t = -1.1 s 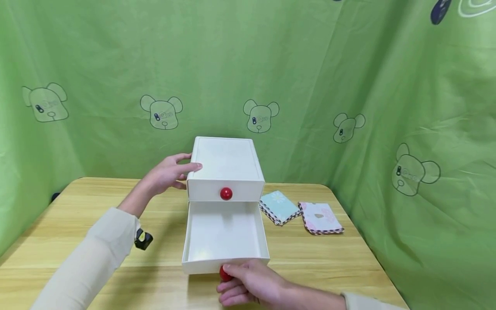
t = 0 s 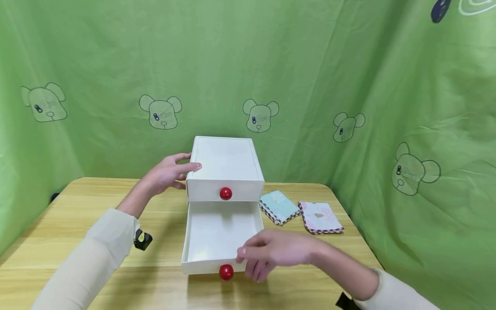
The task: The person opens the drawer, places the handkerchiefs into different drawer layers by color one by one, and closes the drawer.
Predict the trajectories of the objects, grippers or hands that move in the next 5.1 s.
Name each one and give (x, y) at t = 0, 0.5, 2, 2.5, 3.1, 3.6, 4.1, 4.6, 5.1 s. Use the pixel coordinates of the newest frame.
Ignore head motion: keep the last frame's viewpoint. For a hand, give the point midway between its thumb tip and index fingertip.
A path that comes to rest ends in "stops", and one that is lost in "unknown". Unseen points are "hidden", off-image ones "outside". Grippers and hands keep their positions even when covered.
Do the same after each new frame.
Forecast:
right hand: (251, 257) (280, 186) (340, 191) (342, 201) (340, 209) (340, 213) (341, 215) (343, 208) (339, 201)

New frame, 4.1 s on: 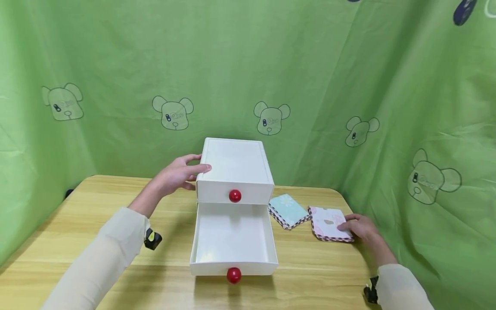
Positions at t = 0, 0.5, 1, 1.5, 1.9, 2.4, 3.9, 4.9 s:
folded pink handkerchief: (331, 224) (331, 221) (330, 215) (327, 207) (321, 203) (309, 201) (272, 217) (246, 225)
right hand: (352, 221) (354, 214) (351, 207) (347, 198) (341, 191) (331, 187) (294, 199) (269, 211)

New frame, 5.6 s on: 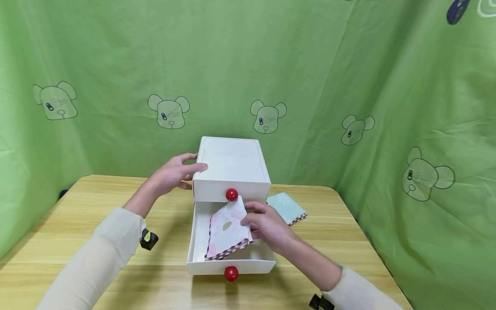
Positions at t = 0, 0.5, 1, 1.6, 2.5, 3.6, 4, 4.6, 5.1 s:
right hand: (253, 214) (253, 216) (259, 216) (262, 214) (252, 222) (246, 283) (243, 277) (240, 272) (240, 263)

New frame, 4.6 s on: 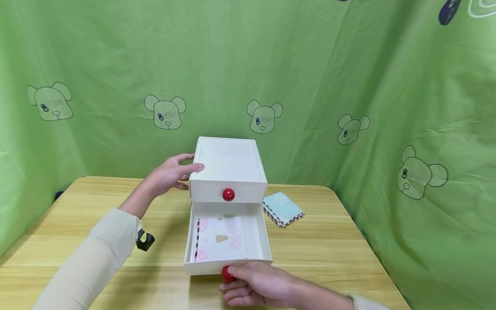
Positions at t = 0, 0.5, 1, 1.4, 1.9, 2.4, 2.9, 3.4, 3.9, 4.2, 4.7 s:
white drawer with red knob: (228, 262) (228, 253) (227, 240) (227, 227) (227, 218) (226, 215) stops
right hand: (237, 272) (237, 262) (236, 247) (236, 234) (237, 221) (237, 214) (238, 212) (237, 212) (238, 213) (241, 222) (240, 230)

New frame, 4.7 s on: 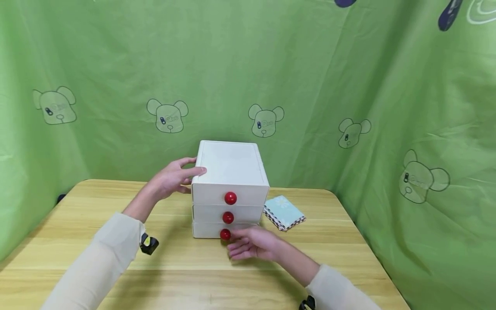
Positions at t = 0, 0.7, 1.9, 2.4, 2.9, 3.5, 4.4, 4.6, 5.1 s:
white drawer with red knob: (225, 231) (224, 230) (225, 230) (226, 235) (226, 241) (226, 244) (226, 250) (225, 253) (226, 258)
right hand: (242, 233) (235, 232) (235, 233) (235, 239) (235, 251) (236, 257) (235, 272) (234, 277) (235, 289)

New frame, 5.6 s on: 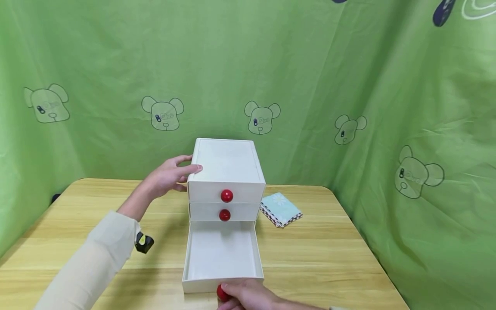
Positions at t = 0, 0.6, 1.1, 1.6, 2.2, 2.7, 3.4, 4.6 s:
right hand: (232, 290) (239, 293) (254, 234) (288, 196) (305, 186) (303, 191) (301, 201) (302, 207)

